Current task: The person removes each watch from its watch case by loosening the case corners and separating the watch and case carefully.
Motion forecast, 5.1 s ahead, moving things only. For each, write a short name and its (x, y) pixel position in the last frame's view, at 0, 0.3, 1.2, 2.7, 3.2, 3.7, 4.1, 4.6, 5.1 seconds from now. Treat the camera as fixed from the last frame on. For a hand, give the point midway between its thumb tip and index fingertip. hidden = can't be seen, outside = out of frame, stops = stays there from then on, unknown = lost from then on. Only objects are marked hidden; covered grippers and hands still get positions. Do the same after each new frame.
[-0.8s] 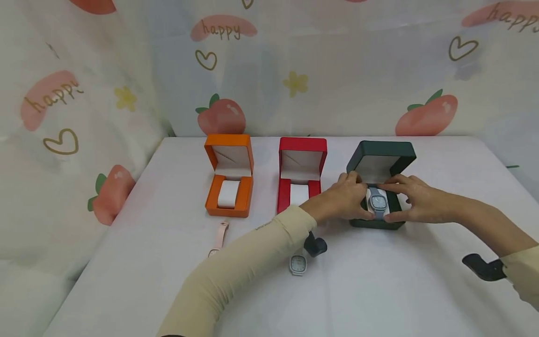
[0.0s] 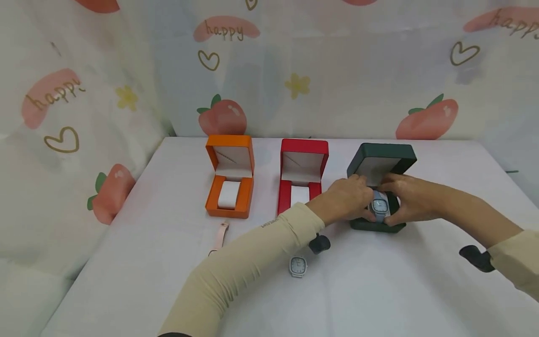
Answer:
blue-strapped watch: (380, 206) (380, 206) (381, 207) (386, 200) (384, 204) (380, 214) (378, 221) (378, 226) (381, 226)
white watch cushion: (379, 206) (379, 206) (381, 205) (383, 203) (381, 208) (378, 216) (374, 222) (373, 227) (369, 227)
left hand: (377, 213) (376, 212) (380, 206) (384, 202) (381, 208) (378, 215) (375, 222) (373, 226) (369, 227)
right hand: (387, 207) (387, 206) (391, 205) (391, 201) (380, 210) (378, 218) (378, 225) (376, 230) (377, 231)

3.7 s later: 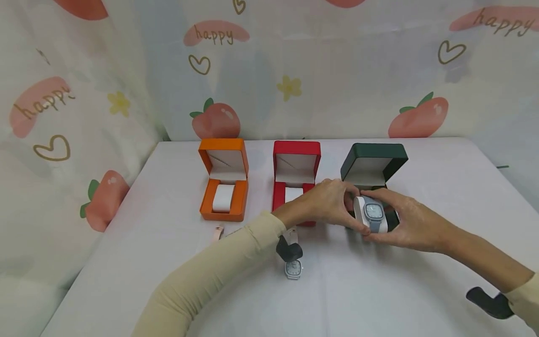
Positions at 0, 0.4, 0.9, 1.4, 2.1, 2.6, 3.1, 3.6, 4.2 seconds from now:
blue-strapped watch: (373, 213) (371, 219) (371, 224) (374, 225) (369, 223) (376, 228) (378, 229) (369, 223) (381, 218)
white watch cushion: (371, 214) (367, 221) (366, 226) (362, 226) (356, 225) (360, 227) (358, 226) (353, 222) (344, 223)
left hand: (371, 213) (368, 220) (366, 225) (362, 226) (360, 223) (365, 227) (363, 224) (358, 223) (345, 223)
right hand: (371, 217) (371, 224) (370, 229) (371, 229) (378, 218) (378, 216) (377, 215) (377, 216) (387, 214)

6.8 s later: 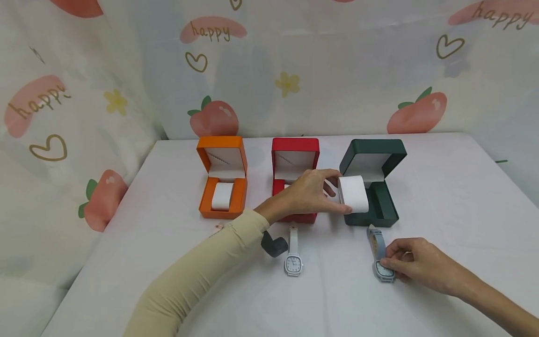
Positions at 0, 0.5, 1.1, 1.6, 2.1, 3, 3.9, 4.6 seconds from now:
white watch cushion: (353, 194) (358, 197) (363, 202) (370, 195) (374, 196) (372, 197) stops
left hand: (355, 194) (360, 197) (364, 199) (370, 195) (376, 196) (373, 196) (370, 200) (371, 200)
right hand: (390, 261) (396, 238) (381, 209) (388, 202) (393, 202) (389, 203) (386, 205) (385, 204)

